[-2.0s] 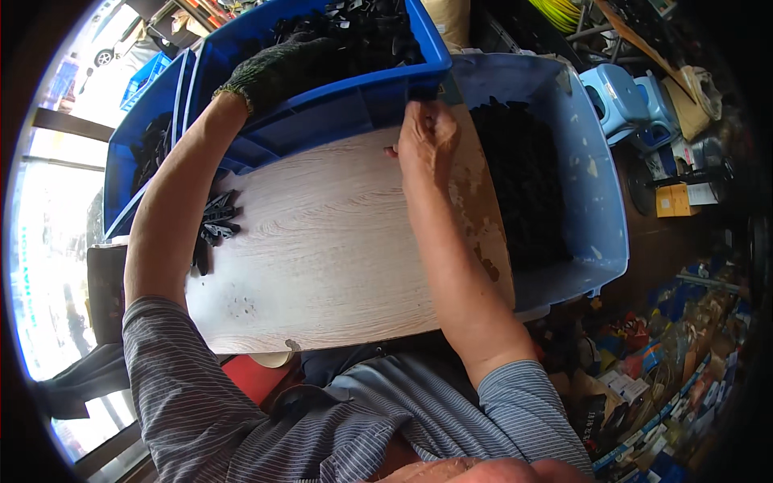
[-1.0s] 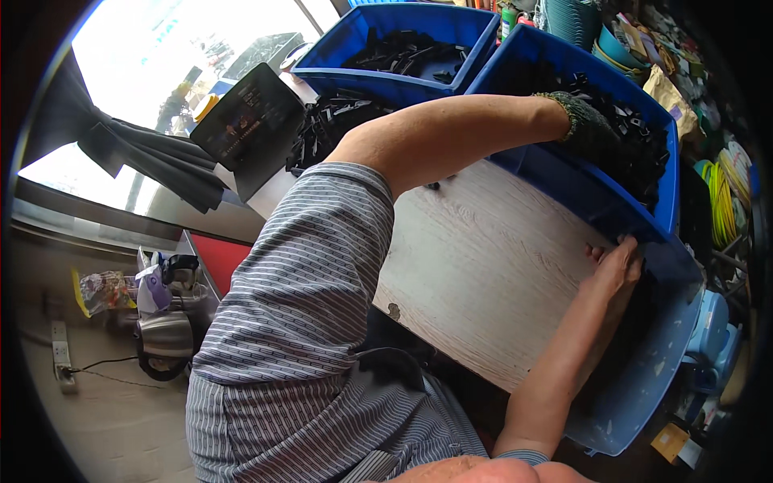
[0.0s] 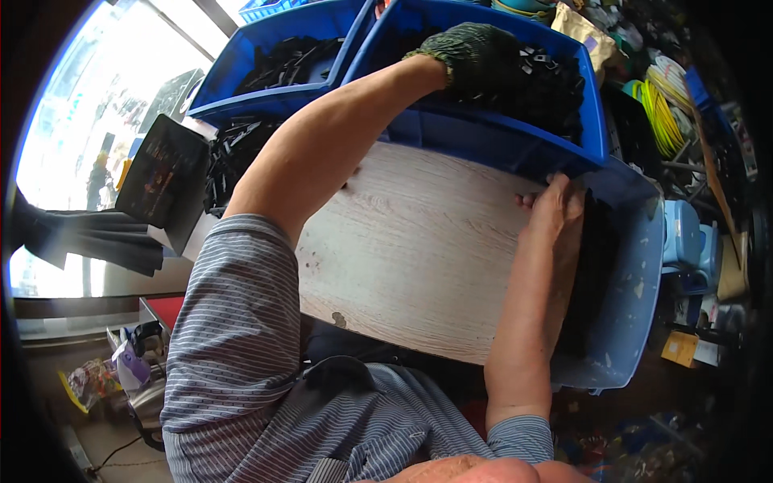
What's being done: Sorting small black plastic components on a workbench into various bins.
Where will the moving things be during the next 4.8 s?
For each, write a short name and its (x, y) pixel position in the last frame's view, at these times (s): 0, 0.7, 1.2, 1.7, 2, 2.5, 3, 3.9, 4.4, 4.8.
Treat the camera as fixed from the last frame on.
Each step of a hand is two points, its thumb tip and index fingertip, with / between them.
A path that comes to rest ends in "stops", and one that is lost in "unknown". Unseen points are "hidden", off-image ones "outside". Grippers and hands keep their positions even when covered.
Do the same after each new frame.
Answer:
handful of small black plastic clips: (489, 82) (486, 63) (474, 199) (469, 193) stops
left hand: (523, 76)/(516, 61) (516, 53)/(511, 39) (484, 209)/(498, 186) (460, 173)/(485, 145) (446, 146)/(462, 119) (544, 107)/(557, 99) (532, 99)/(543, 84) (535, 114)/(543, 97) (526, 106)/(536, 90) (540, 95)/(547, 80)

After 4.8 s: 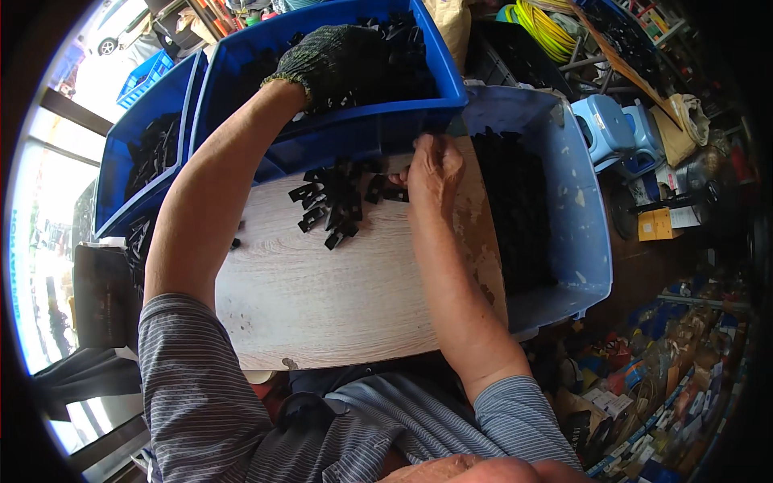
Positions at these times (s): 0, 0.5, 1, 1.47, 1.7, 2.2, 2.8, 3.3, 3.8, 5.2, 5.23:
handful of small black plastic clips: (360, 75) (317, 64) (351, 195) (344, 212) (344, 212) hidden hidden hidden hidden hidden hidden
left hand: (376, 67)/(380, 48) (366, 49)/(358, 26) (365, 198)/(372, 165) (341, 201)/(349, 165) (292, 209)/(295, 183) (337, 233)/(330, 194) (245, 202)/(230, 182) (210, 222)/(207, 199) (251, 236)/(239, 206) (407, 59)/(403, 43) (406, 60)/(403, 46)

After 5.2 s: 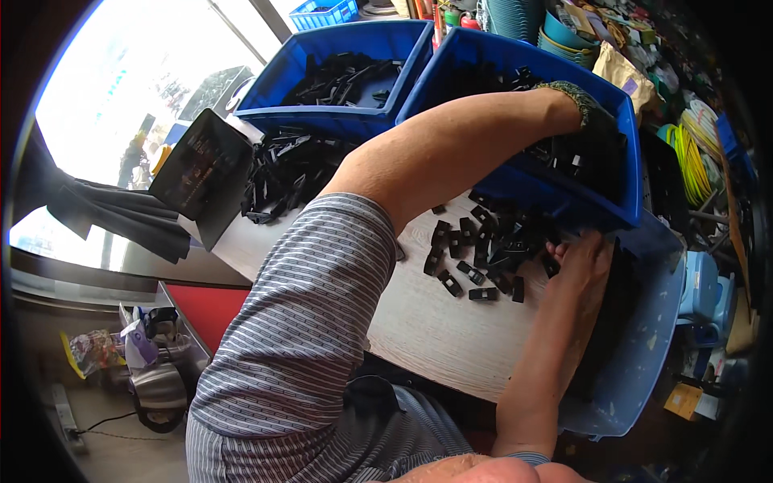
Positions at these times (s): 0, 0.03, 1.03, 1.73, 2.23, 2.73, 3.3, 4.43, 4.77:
handful of small black plastic clips: hidden hidden hidden hidden (595, 162) (586, 152) (563, 120) (494, 221) (494, 221)
left hand: (601, 150)/(601, 131) (600, 151)/(600, 134) (602, 169)/(606, 149) (599, 162)/(601, 142) (596, 165)/(603, 143) (595, 158)/(599, 136) (608, 125)/(590, 105) (498, 221)/(525, 192) (502, 156)/(521, 122)

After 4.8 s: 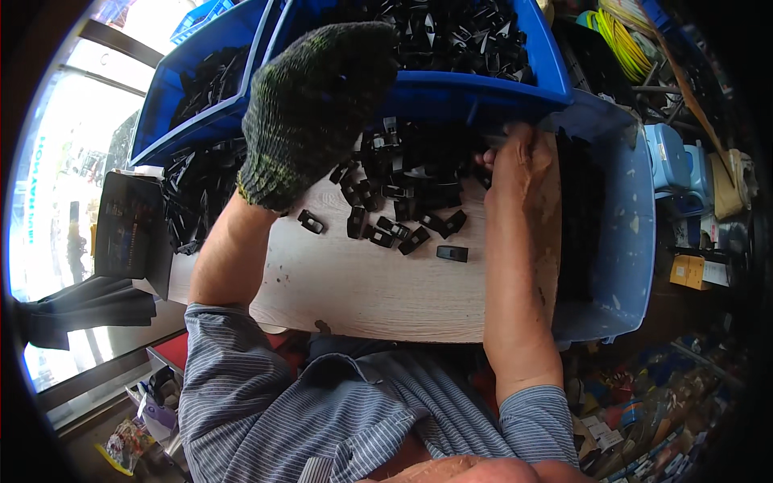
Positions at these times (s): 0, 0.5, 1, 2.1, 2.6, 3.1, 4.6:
handful of small black plastic clips: hidden hidden hidden (413, 46) (396, 29) (413, 171) (398, 180)
left hand: (367, 83)/(373, 37) (398, 55)/(424, 35) (407, 45)/(418, 28) (428, 47)/(443, 29) (398, 30)/outside (426, 166)/(441, 119) (379, 28)/(375, 2)

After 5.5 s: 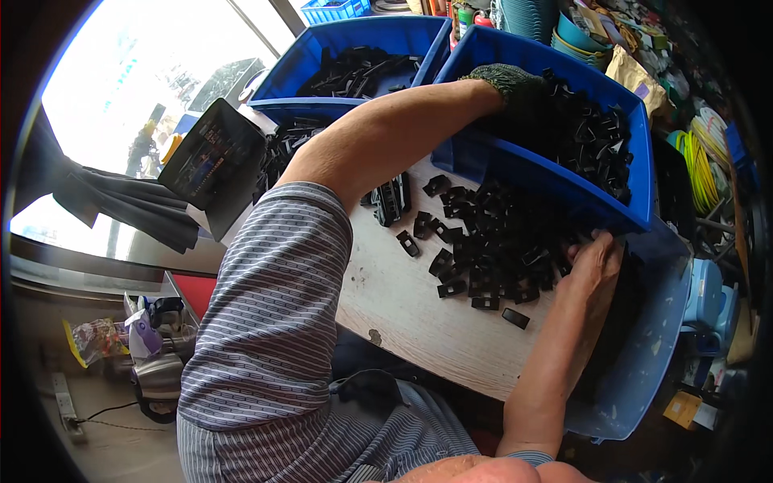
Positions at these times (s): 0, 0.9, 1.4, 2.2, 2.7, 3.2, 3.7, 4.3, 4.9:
handful of small black plastic clips: (531, 111) (538, 106) (542, 116) (521, 242) (499, 235) hidden hidden hidden hidden
small black plastic clip: (408, 244) (408, 244) (408, 244) (408, 244) (408, 244) (411, 243) (431, 246) (443, 241) (448, 255)
left hand: (540, 121)/(545, 97) (560, 104)/(552, 87) (568, 122)/(572, 95) (529, 240)/(550, 206) (413, 209)/(422, 185) (377, 252)/(392, 220) (411, 258)/(411, 217) (423, 256)/(426, 215) (424, 284)/(441, 236)
right hand: (606, 231)/(596, 229) (603, 231)/(590, 228) (600, 230)/(590, 225) (604, 230)/(590, 227) (604, 227)/(594, 222) (608, 227)/(598, 222) (613, 220)/(605, 224) (595, 257)/(588, 259) (440, 283)/(444, 283)

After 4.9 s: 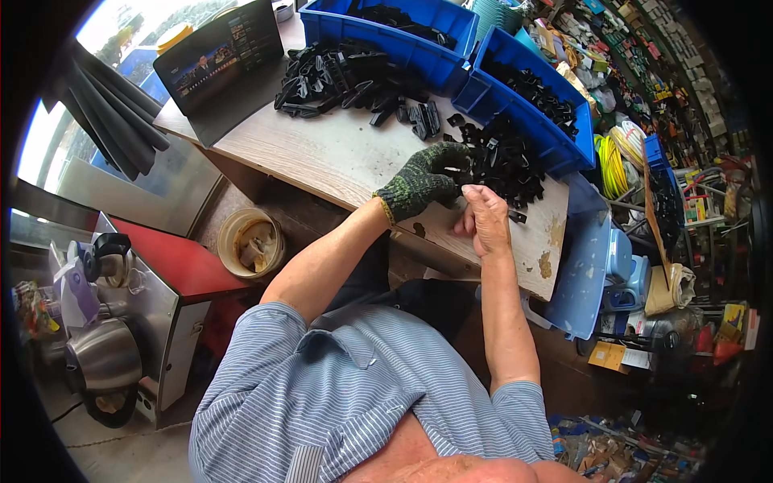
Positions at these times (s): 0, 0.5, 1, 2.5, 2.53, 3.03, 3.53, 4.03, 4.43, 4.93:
small black plastic clip: (457, 174) (456, 177) (474, 188) (477, 199) (477, 200) (482, 200) (483, 202) (481, 205) (486, 204) hidden
long black plastic piece: hidden hidden (404, 112) (415, 149) (416, 148) (462, 205) (471, 206) (473, 206) (483, 203) (493, 211)
left hand: (456, 186)/(466, 152) (460, 188)/(470, 160) (462, 202)/(467, 184) (412, 150)/(413, 135) (412, 145)/(412, 130) (447, 205)/(450, 195) (458, 200)/(458, 189) (457, 201)/(459, 196) (476, 205)/(478, 189) (451, 168)/(454, 156)
right hand: (467, 186)/(461, 191) (459, 183)/(452, 197) (482, 181)/(469, 200) (488, 191)/(474, 203) (488, 191)/(474, 203) (496, 194)/(477, 194) (496, 196)/(481, 204) (494, 199)/(480, 206) (493, 204)/(486, 219) (509, 203)/(494, 209)

